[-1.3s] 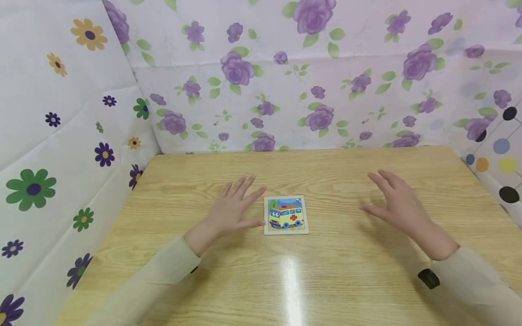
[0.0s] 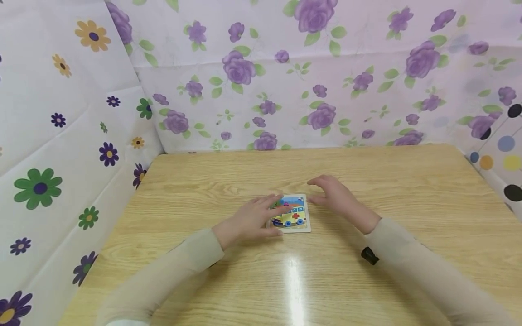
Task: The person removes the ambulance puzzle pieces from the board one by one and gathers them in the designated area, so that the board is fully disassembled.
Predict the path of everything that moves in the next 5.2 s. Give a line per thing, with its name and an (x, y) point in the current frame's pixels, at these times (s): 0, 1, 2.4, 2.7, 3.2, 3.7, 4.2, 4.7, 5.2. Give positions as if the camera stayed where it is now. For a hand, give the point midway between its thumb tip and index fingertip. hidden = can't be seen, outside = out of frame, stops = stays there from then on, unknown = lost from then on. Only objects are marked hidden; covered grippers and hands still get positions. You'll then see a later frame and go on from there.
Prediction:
right hand: (304, 190) (295, 201) (294, 201) (294, 201) (294, 200) (294, 200) (291, 200) (291, 197) (298, 194)

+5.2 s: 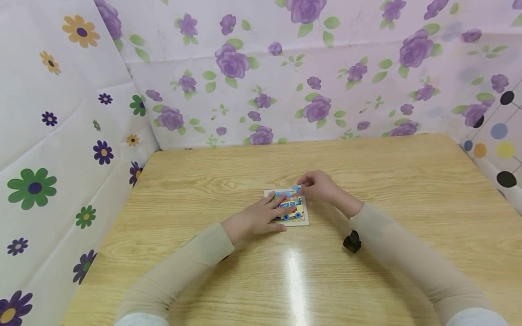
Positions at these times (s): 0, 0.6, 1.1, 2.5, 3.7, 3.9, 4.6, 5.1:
blue sky corner puzzle piece: (298, 191) (312, 186) (328, 182) (369, 191) (367, 195) stops
right hand: (295, 187) (308, 182) (324, 177) (364, 185) (361, 179) (351, 175) (315, 175) (297, 185)

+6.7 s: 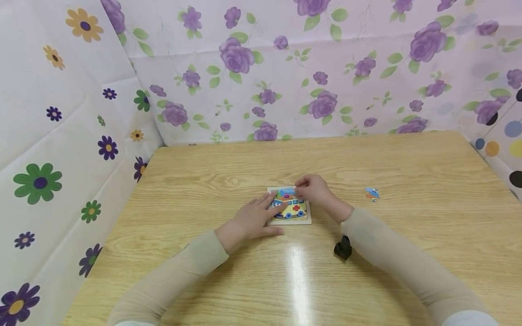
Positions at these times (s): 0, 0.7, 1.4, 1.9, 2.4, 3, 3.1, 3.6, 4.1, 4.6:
blue and orange edge puzzle piece: (288, 193) (285, 192) (297, 188) (313, 187) (338, 184) (354, 187) (354, 188) (349, 192) stops
right hand: (291, 187) (289, 185) (301, 182) (318, 181) (341, 178) (358, 182) (357, 183) (351, 185) (353, 186) (357, 182)

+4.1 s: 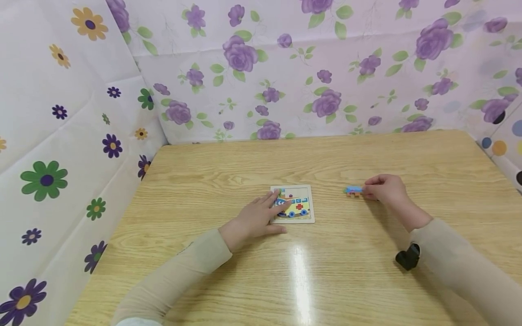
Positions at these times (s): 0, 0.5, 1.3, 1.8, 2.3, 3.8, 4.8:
right hand: (357, 185) (361, 181) (338, 178) (310, 181) (291, 184) (282, 181) (280, 185)

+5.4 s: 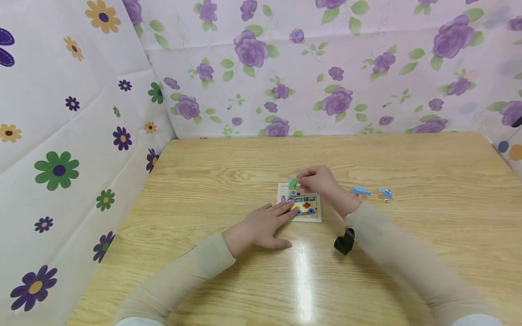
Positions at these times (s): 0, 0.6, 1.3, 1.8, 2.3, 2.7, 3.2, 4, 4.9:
green tree corner puzzle piece: (294, 186) (313, 180) (336, 186) (338, 191) (338, 189) (338, 190) (338, 191) hidden hidden
right hand: (294, 178) (313, 174) (334, 180) (336, 185) (336, 184) (337, 184) (335, 178) (314, 192) (311, 197)

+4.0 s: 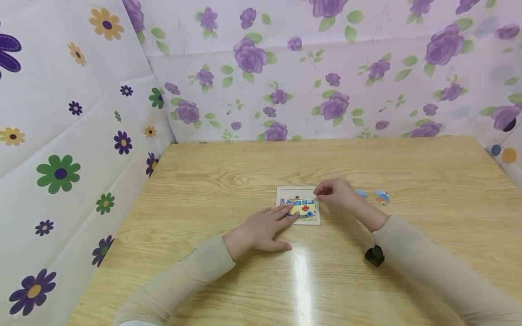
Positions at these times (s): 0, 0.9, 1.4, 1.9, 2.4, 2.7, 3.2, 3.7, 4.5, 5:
ambulance windows and red cross puzzle piece: (308, 205) (308, 205) (308, 206) (308, 205) (308, 205) (307, 204) (308, 204) (309, 200) (341, 197) (371, 199)
right hand: (312, 195) (309, 200) (309, 199) (309, 198) (308, 197) (308, 197) (308, 196) (310, 193) (341, 190) (368, 192)

